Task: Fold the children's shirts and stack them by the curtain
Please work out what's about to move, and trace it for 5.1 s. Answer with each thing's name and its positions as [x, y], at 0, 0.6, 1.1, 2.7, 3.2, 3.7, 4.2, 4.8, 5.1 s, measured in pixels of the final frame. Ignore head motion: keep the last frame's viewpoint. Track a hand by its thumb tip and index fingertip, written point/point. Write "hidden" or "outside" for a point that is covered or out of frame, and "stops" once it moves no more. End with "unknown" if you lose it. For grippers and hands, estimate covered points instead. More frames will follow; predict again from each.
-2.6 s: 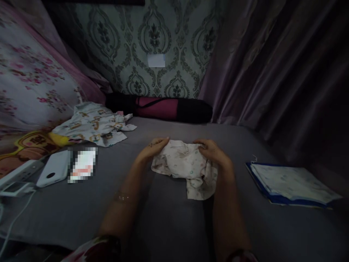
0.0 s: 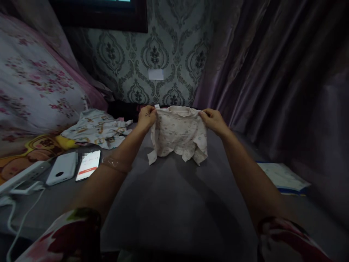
white long-sleeved baby shirt with small pastel prints: [178, 131] [178, 140] [178, 183] [171, 167] [171, 167] [174, 163] [170, 159] stops
left hand: [155, 111]/[157, 111] [141, 116]/[143, 111] [153, 128]/[151, 130] unknown
right hand: [199, 112]/[198, 115] [208, 123]/[206, 119] [203, 133]/[202, 136] [182, 141]/[181, 139] [181, 139]/[182, 139] [200, 150]/[204, 152] [211, 154]/[207, 148] [226, 153]/[225, 152] [222, 155]/[224, 155]

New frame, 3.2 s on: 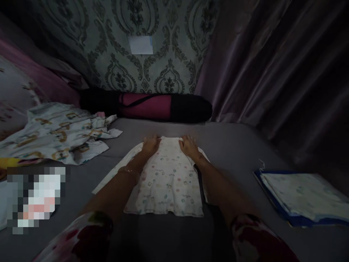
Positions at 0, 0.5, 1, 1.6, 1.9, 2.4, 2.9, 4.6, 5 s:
left hand: [160, 139]/[158, 139] [178, 145]/[180, 145] [192, 152]/[193, 148] [193, 154]/[193, 147] [192, 154]/[193, 147] [196, 156]/[195, 148] [197, 157]/[194, 148] unknown
right hand: [180, 141]/[181, 139] [206, 159]/[211, 161] [222, 166]/[216, 155] [242, 161]/[239, 158] [234, 162]/[236, 161] [246, 170]/[242, 161] [212, 155]/[209, 148] [176, 153]/[176, 147] [152, 149]/[150, 143]

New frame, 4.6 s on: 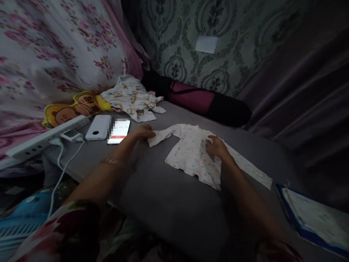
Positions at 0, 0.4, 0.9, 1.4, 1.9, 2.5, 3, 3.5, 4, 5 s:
right hand: [208, 141]/[208, 136] [189, 131]/[187, 126] [179, 129]/[181, 125] [180, 128]/[180, 125] [225, 150]/[222, 152] [219, 156]/[219, 159] [221, 157]/[221, 160] [218, 163]/[220, 167] [217, 177]/[217, 177] [206, 163]/[203, 156]

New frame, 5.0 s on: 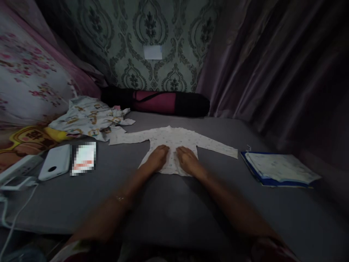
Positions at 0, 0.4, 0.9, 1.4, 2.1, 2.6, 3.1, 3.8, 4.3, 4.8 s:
white long-sleeved baby shirt with small pastel prints: [172, 149] [172, 149] [172, 149] [172, 149] [172, 149] [172, 149] [173, 149] [177, 147] stops
left hand: [165, 153]/[169, 152] [164, 151]/[160, 143] [173, 153]/[170, 147] [177, 157]/[173, 148] [177, 158]/[173, 148] [177, 157]/[173, 148] [177, 157]/[173, 148] [190, 140]/[193, 137] [198, 143]/[196, 135] [198, 140]/[196, 133]
right hand: [180, 157]/[178, 151] [178, 156]/[179, 147] [181, 154]/[183, 146] [176, 137]/[179, 132] [188, 131]/[188, 129] unknown

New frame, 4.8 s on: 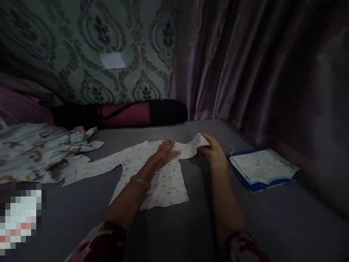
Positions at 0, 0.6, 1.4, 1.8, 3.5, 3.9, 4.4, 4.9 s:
left hand: [179, 152]/[176, 144] [142, 142]/[151, 146] [140, 147]/[138, 147] [137, 148]/[136, 148] [113, 156]/[115, 152] [90, 164]/[84, 164] [80, 171]/[69, 172] [69, 153]/[69, 153]
right hand: [199, 134]/[200, 133] [152, 142]/[153, 138] [183, 142]/[182, 142] [166, 150]/[169, 143] [138, 155]/[140, 148] [138, 155]/[140, 149] [128, 154]/[129, 153] [121, 162]/[127, 153]

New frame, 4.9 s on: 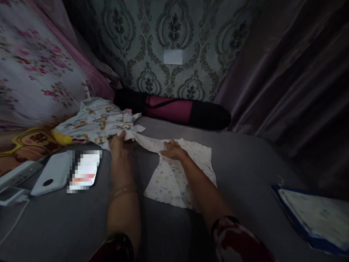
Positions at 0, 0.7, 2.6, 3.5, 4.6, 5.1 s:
right hand: [159, 152]/[164, 145] [164, 144]/[169, 138] [201, 152]/[200, 146] [203, 154]/[199, 145] [181, 155]/[180, 147] [194, 156]/[198, 148]

